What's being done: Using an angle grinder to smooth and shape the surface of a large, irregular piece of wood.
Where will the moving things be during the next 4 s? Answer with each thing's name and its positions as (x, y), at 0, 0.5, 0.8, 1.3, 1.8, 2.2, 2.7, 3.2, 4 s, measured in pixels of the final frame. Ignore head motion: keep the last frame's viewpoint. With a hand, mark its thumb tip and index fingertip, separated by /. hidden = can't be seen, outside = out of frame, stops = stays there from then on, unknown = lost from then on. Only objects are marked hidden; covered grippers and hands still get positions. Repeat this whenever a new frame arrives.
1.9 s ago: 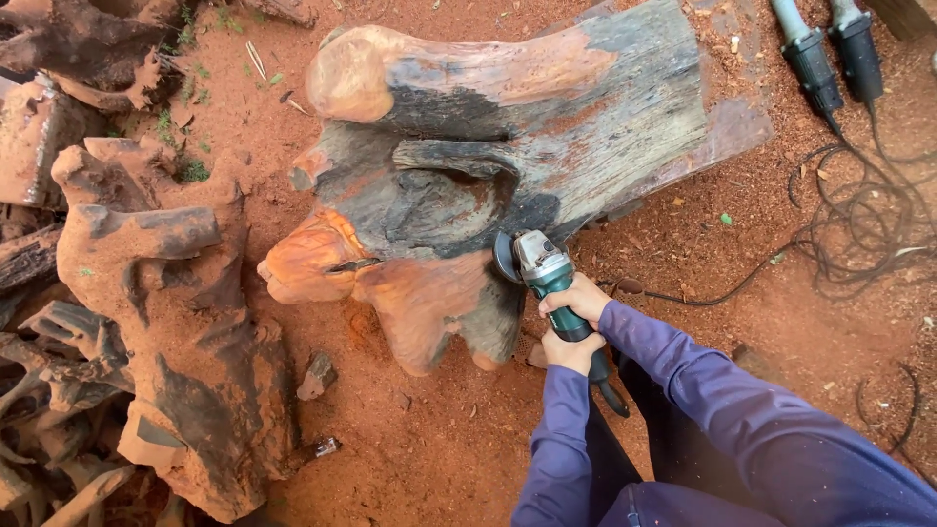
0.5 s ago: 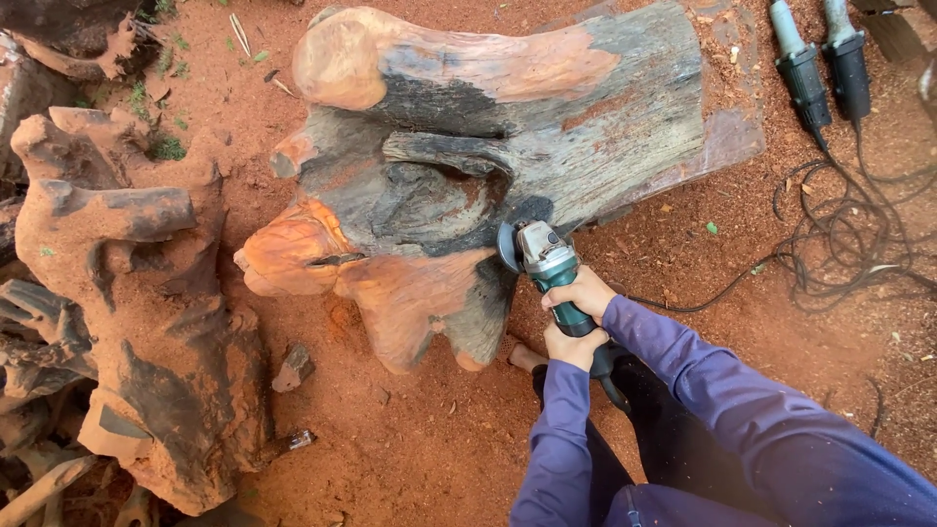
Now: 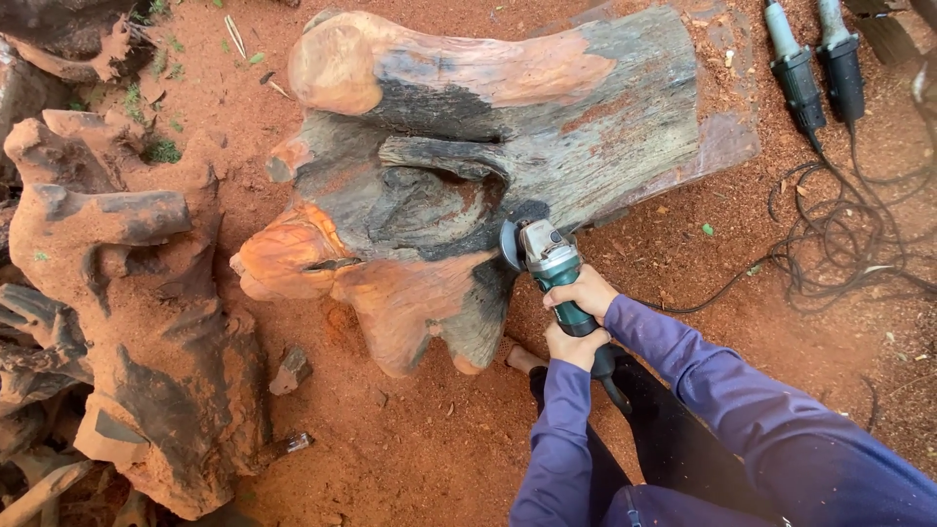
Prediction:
teal angle grinder: (558, 278) (551, 281) (503, 306) (486, 309) (497, 299) (500, 303) (515, 288) (527, 283) (555, 262)
left hand: (611, 331)/(593, 315) (606, 333)/(585, 318) (562, 349)/(542, 338) (547, 347)/(524, 334) (561, 346)/(539, 336) (567, 343)/(545, 335) (577, 335)/(557, 327) (593, 329)/(565, 316) (622, 309)/(598, 299)
right hand: (540, 305)/(545, 295) (532, 308)/(536, 302) (481, 335)/(493, 326) (463, 331)/(473, 329) (476, 322)/(490, 318) (482, 325)/(494, 321) (497, 311)/(508, 305) (510, 305)/(522, 301) (531, 285)/(540, 283)

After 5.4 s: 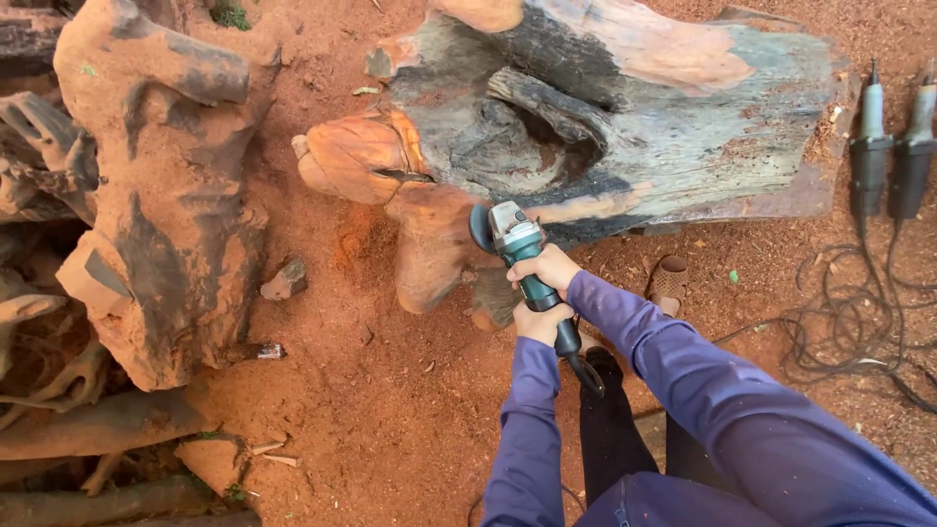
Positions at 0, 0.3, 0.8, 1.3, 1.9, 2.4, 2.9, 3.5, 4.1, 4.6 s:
teal angle grinder: (524, 258) (526, 262) (554, 248) (557, 252) (578, 249) (607, 238) (638, 224) (597, 238) (627, 229) (658, 222)
left hand: (576, 311)/(556, 300) (578, 311)/(558, 303) (605, 306)/(585, 298) (614, 304)/(592, 298) (634, 301)/(611, 295) (659, 293)/(634, 286) (686, 287)/(661, 277) (648, 296)/(625, 288) (676, 290)/(652, 280) (711, 286)/(687, 275)
right hand: (502, 278)/(508, 274) (510, 282)/(517, 276) (536, 269)/(544, 265) (541, 270)/(550, 265) (569, 268)/(575, 263) (597, 255)/(602, 248) (620, 243)/(627, 238) (581, 260)/(586, 258) (611, 248)/(617, 247) (632, 246)/(640, 241)

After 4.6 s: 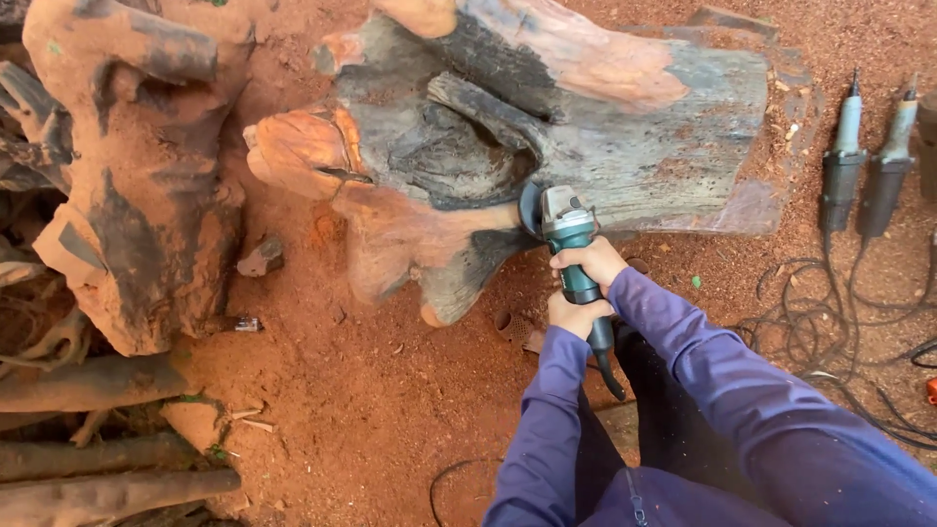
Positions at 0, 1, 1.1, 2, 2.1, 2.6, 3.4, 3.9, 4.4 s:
teal angle grinder: (572, 243) (474, 274) (468, 274) (484, 286) (487, 285) (498, 282) (482, 284) (495, 289) (504, 286)
left hand: (617, 308)/(600, 294) (513, 330)/(501, 313) (509, 329)/(495, 310) (519, 342)/(506, 324) (521, 342)/(508, 323) (531, 341)/(519, 321) (511, 340)/(494, 314) (518, 343)/(506, 321) (526, 344)/(515, 322)
right hand: (541, 267)/(553, 261) (446, 293)/(451, 289) (440, 295)/(446, 291) (455, 306)/(467, 295) (460, 306)/(471, 295) (469, 305)/(482, 293) (453, 305)/(466, 288) (465, 303)/(479, 291) (474, 301)/(488, 289)

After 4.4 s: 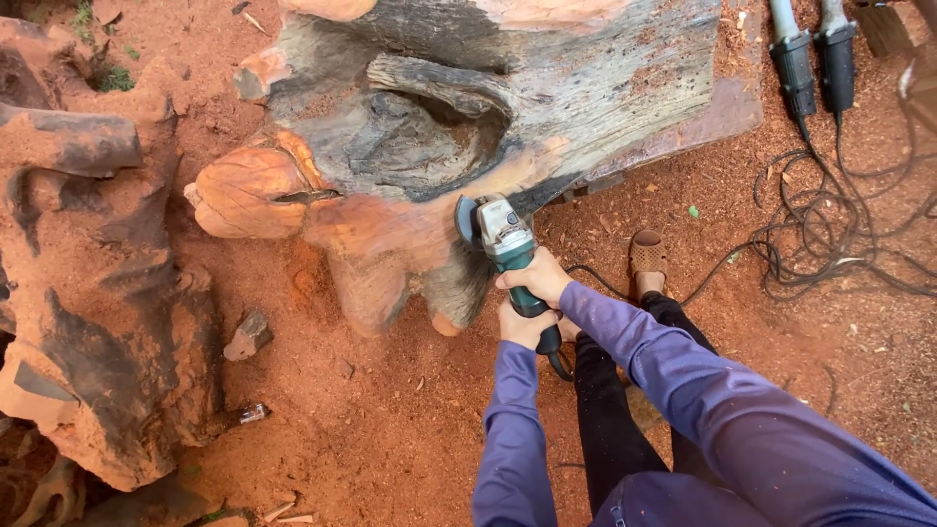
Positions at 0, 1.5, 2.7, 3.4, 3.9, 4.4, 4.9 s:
teal angle grinder: (517, 261) (552, 224) (499, 258) (426, 278) (422, 274) (429, 272) (433, 269)
left hand: (561, 315)/(540, 297) (597, 284)/(576, 270) (525, 316)/(504, 293) (478, 324)/(459, 310) stops
right hand: (492, 285)/(502, 269) (529, 253)/(534, 242) (480, 281)/(478, 260) (408, 303)/(413, 290) (399, 304)/(409, 291) (404, 299)/(408, 291) (405, 295)/(412, 287)

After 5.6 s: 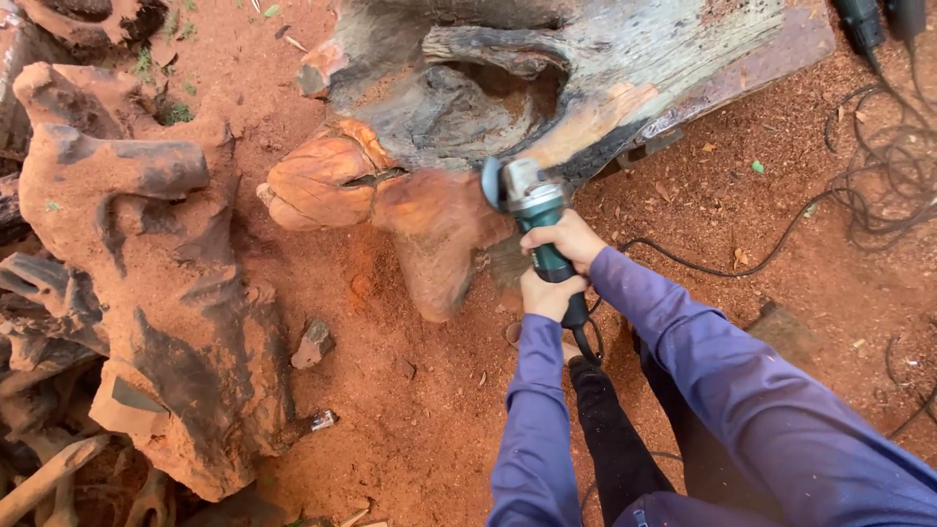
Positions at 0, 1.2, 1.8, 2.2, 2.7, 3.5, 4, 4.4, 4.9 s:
teal angle grinder: (540, 220) (602, 207) (661, 182) (587, 222) (551, 243) (652, 157) (700, 128) (614, 159) (611, 126)
left hand: (586, 285)/(567, 268) (644, 266)/(619, 251) (691, 248)/(658, 236) (622, 274)/(585, 260) (599, 288)/(569, 275) (694, 224)/(664, 212) (744, 199)/(712, 188) (685, 211)/(653, 209) (693, 172)/(658, 176)
right hand: (519, 245)/(524, 236) (586, 230)/(587, 221) (640, 210)/(634, 191) (568, 247)/(560, 232) (544, 268)/(542, 258) (653, 169)/(650, 169) (681, 148)/(681, 140) (607, 181)/(609, 173) (601, 150)/(604, 148)

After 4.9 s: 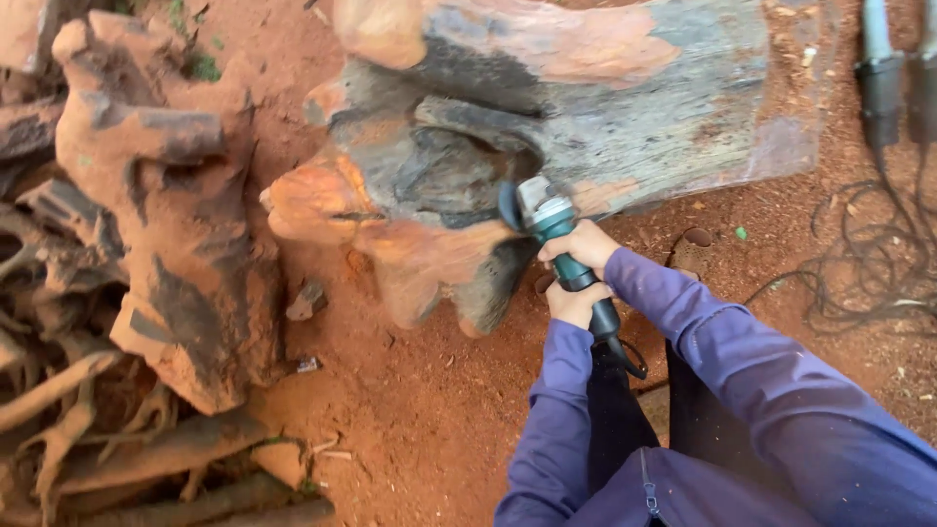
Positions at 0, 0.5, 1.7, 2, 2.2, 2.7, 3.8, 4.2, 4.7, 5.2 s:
teal angle grinder: (556, 231) (498, 257) (487, 256) (454, 270) (441, 272) (473, 265) (447, 272) (407, 281) (391, 282) (403, 281)
left hand: (612, 289)/(591, 277) (547, 313)/(529, 302) (511, 325)/(500, 309) (474, 331)/(465, 316) (472, 333)/(455, 317) (503, 330)/(490, 315) (469, 335)/(458, 316) (426, 340)/(415, 322) (429, 332)/(417, 315) (437, 333)/(426, 315)
right hand: (538, 257)/(544, 251) (479, 281)/(485, 273) (455, 275)/(465, 266) (428, 284)/(434, 279) (417, 289)/(422, 285) (448, 277)/(453, 276) (423, 285)/(430, 278) (376, 301)/(385, 279) (365, 297)/(377, 285) (374, 297)/(392, 287)

